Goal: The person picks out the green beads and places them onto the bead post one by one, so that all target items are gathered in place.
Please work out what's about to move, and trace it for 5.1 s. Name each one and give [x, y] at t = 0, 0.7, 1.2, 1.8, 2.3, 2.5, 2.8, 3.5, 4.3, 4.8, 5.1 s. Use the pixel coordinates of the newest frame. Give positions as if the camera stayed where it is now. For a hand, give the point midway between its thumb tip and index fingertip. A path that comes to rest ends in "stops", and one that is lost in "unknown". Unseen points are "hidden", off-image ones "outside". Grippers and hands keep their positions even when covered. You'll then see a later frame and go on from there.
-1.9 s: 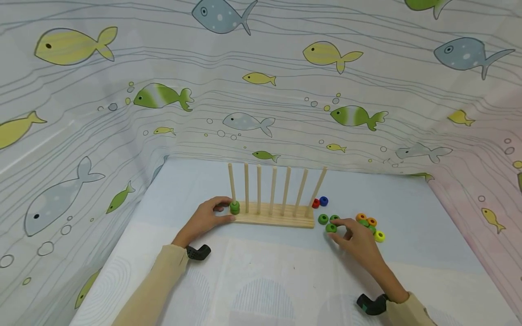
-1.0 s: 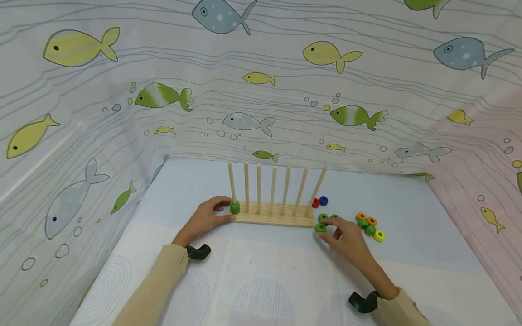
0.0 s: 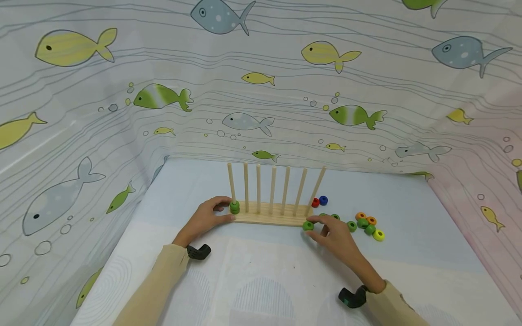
green wooden bead: [308, 226] [301, 226] [295, 226] [282, 225] [274, 221] [270, 220] [265, 219] [255, 216] [244, 208] [237, 194] [235, 183]
right hand: [303, 229] [296, 228] [290, 228] [276, 228] [268, 224] [264, 223] [260, 222] [249, 217] [237, 209] [229, 196] [227, 185]

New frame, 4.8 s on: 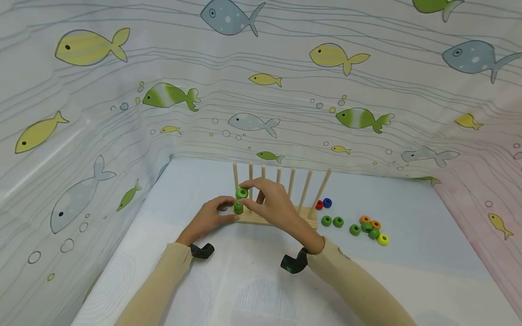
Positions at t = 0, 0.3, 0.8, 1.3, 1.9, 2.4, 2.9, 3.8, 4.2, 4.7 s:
green wooden bead: [241, 194] [240, 183] [236, 166] [234, 162] [235, 181] [239, 200] stops
right hand: [235, 196] [233, 185] [229, 167] [227, 162] [230, 167] [237, 175] [251, 191] [269, 209] [281, 214] [295, 221]

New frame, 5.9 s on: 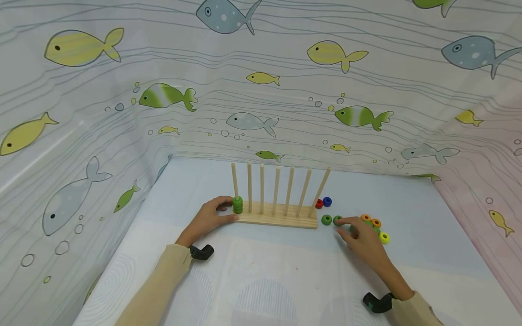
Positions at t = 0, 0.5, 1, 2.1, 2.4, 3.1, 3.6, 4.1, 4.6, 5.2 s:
green wooden bead: [355, 229] [355, 229] [358, 230] [359, 235] [358, 236] [348, 234] [338, 234] [327, 231] [316, 227] [303, 225]
right hand: [334, 229] [352, 233] [353, 232] [354, 236] [353, 237] [344, 235] [334, 235] [323, 233] [312, 230] [299, 228]

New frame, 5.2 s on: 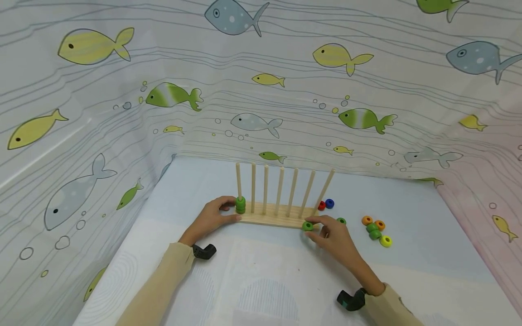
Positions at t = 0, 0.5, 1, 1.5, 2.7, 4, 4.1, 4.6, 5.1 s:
green wooden bead: [308, 226] [303, 226] [296, 225] [285, 224] [269, 215] [255, 196] [253, 194] [249, 180] [242, 165]
right hand: [302, 229] [297, 228] [290, 227] [279, 226] [264, 218] [250, 199] [248, 197] [244, 181] [236, 168]

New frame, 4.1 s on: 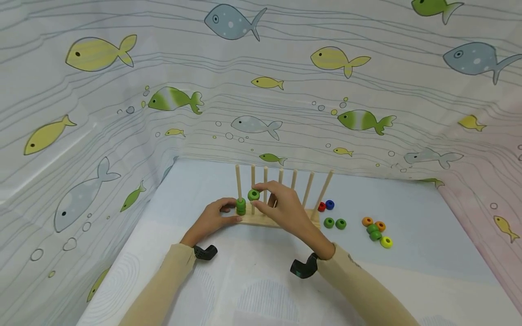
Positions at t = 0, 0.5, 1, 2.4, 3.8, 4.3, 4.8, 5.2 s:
green wooden bead: [254, 195] [249, 181] [242, 167] [240, 197] stops
right hand: [247, 197] [243, 181] [236, 169] [241, 187] [280, 217] [296, 221] [310, 227] [318, 227]

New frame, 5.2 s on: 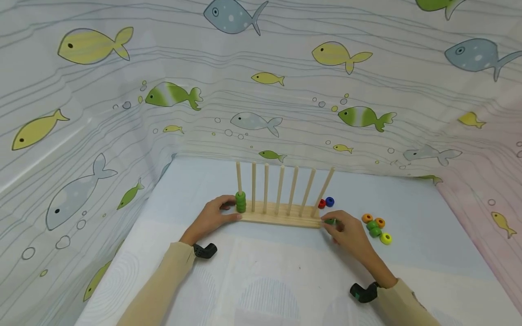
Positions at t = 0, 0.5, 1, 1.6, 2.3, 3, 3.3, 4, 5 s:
green wooden bead: [342, 220] [342, 220] [342, 220] [342, 221] [340, 220] [332, 222] [329, 223] [318, 225] [301, 221]
right hand: [319, 224] [331, 223] [336, 221] [336, 222] [335, 221] [326, 225] [323, 225] [312, 228] [295, 224]

